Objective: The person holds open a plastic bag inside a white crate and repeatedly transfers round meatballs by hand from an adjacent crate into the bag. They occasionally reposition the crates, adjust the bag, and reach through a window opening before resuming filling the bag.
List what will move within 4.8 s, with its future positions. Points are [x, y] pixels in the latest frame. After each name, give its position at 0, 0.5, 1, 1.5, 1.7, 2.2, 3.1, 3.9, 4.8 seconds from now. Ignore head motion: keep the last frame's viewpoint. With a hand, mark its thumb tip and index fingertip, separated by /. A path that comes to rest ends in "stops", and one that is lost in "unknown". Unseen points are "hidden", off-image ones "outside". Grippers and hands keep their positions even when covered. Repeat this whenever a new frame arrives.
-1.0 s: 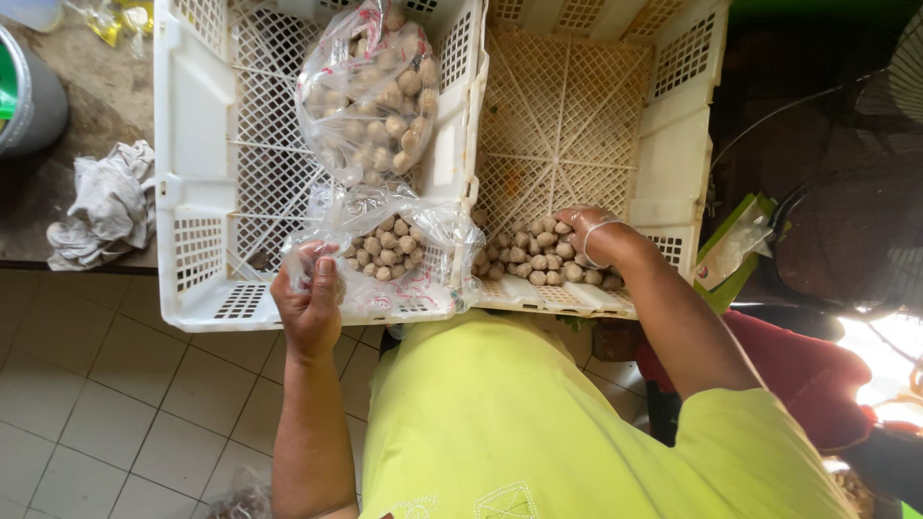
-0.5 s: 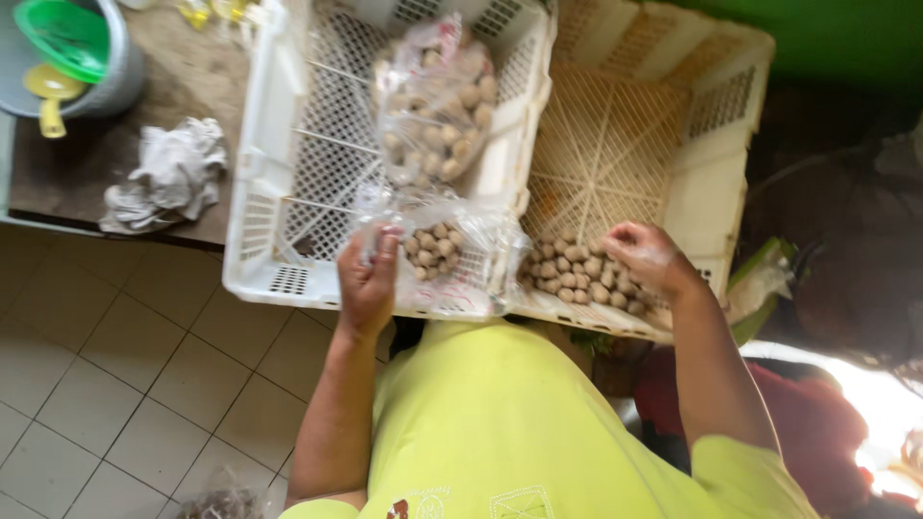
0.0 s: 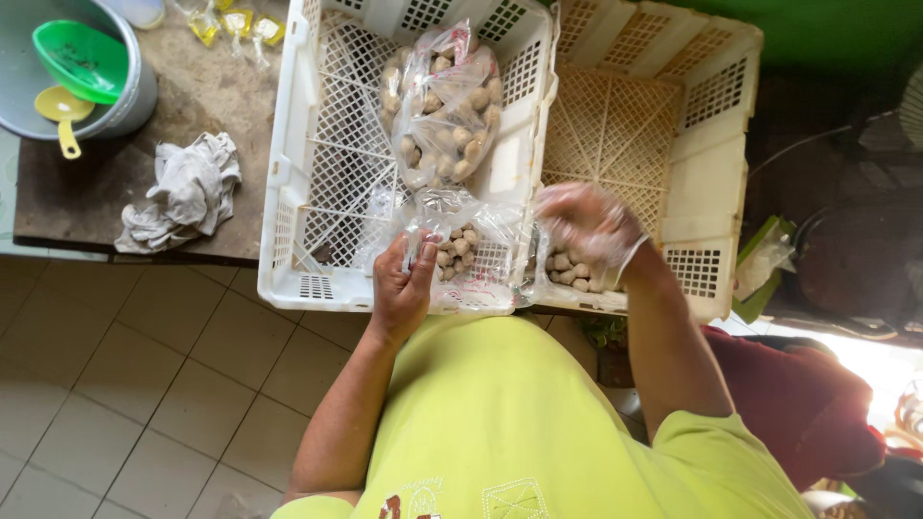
open clear plastic bag of meatballs: [456, 251] [460, 252] [456, 250] [456, 247] [454, 246] [444, 245] [448, 243] [463, 251] [435, 253]
left hand: [431, 245]/[437, 239] [432, 244]/[438, 239] [427, 249]/[433, 243] [418, 246]/[424, 241] [416, 245]/[422, 240] [411, 248]/[417, 240] [438, 246]/[448, 238] [421, 277]/[433, 271] [356, 249]/[353, 225]
right hand: [540, 226]/[537, 215] [580, 234]/[568, 223] [545, 253]/[530, 229] [599, 232]/[588, 221] [598, 239]/[589, 221] [557, 218]/[552, 202] [495, 241]/[490, 223] [557, 238]/[560, 231] [509, 239]/[512, 233]

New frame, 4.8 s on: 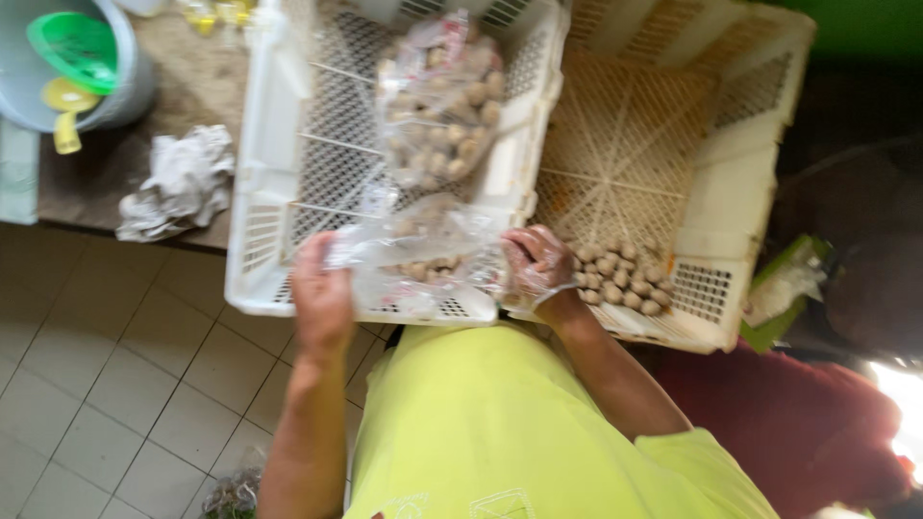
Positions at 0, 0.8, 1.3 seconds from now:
left hand: [341, 250]/[339, 226] [381, 266]/[367, 249] [384, 251]/[382, 229]
right hand: [504, 244]/[507, 238] [519, 251]/[523, 226] [568, 242]/[553, 234]

